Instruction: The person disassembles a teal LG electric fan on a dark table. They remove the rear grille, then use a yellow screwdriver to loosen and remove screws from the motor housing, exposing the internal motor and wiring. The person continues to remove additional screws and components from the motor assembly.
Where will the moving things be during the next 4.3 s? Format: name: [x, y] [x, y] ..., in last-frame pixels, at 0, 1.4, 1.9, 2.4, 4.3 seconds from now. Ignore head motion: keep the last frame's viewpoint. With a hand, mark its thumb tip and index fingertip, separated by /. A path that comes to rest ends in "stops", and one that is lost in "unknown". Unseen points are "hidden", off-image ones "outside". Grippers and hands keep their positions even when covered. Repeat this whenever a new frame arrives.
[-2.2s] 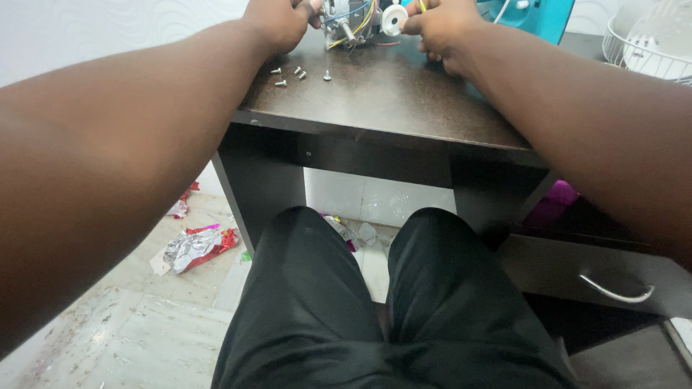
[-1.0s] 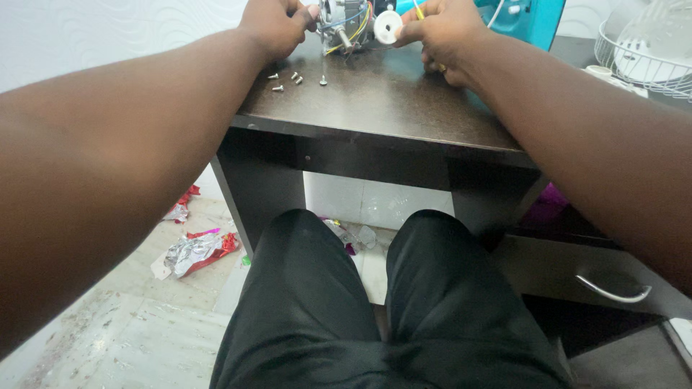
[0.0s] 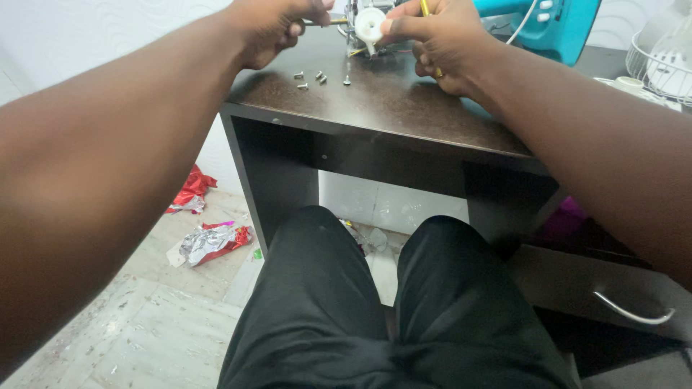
white round plastic gear: [371, 25] [316, 60] [319, 65] stops
yellow screwdriver: [425, 9] [372, 24] hidden hidden [435, 32]
fan motor assembly: [373, 30] [365, 20] [370, 27] [370, 31] [355, 24]
left hand: [324, 23]/[321, 11] [315, 46]/[310, 52] [312, 25]/[293, 36] [315, 22]/[301, 32] outside
right hand: [385, 31]/[387, 29] [339, 55]/[344, 41] [403, 20]/[407, 30] [415, 24]/[426, 36] outside/[412, 28]

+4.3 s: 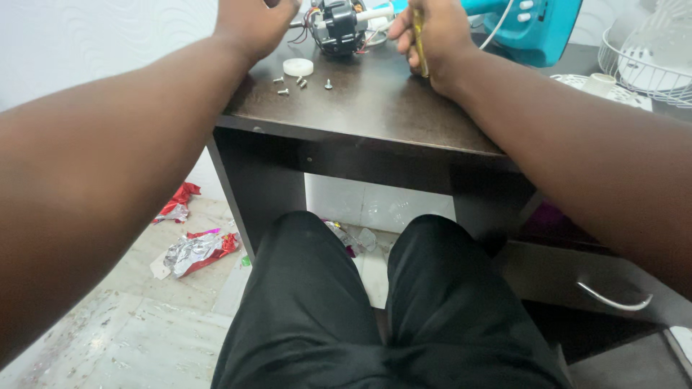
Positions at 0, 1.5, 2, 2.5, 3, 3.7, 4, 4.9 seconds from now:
yellow screwdriver: [418, 32] [410, 36] [400, 26] [379, 14] stops
fan motor assembly: [338, 25] [343, 16] [337, 17] [342, 17] [338, 10] stops
left hand: outside [328, 33]/[304, 34] [303, 21]/[299, 30] [320, 13]/[308, 25] [331, 30]/[312, 18] stops
right hand: outside/[395, 29] [402, 25]/[389, 22] [401, 20]/[397, 20] [381, 5]/[381, 12] stops

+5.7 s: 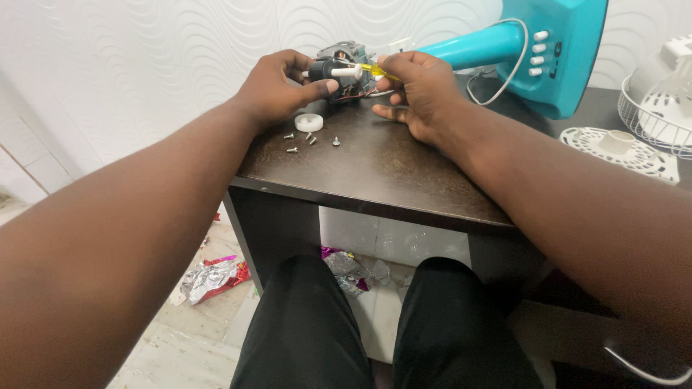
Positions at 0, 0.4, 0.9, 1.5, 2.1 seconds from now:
left hand: [333, 90]/[315, 74] [333, 91]/[316, 75] [334, 92]/[316, 72] [334, 87]/[318, 71] [317, 62]/[317, 72]
right hand: [380, 64]/[383, 66] [380, 62]/[383, 69] [383, 60]/[381, 75] [375, 62]/[379, 69] [374, 79]/[374, 64]

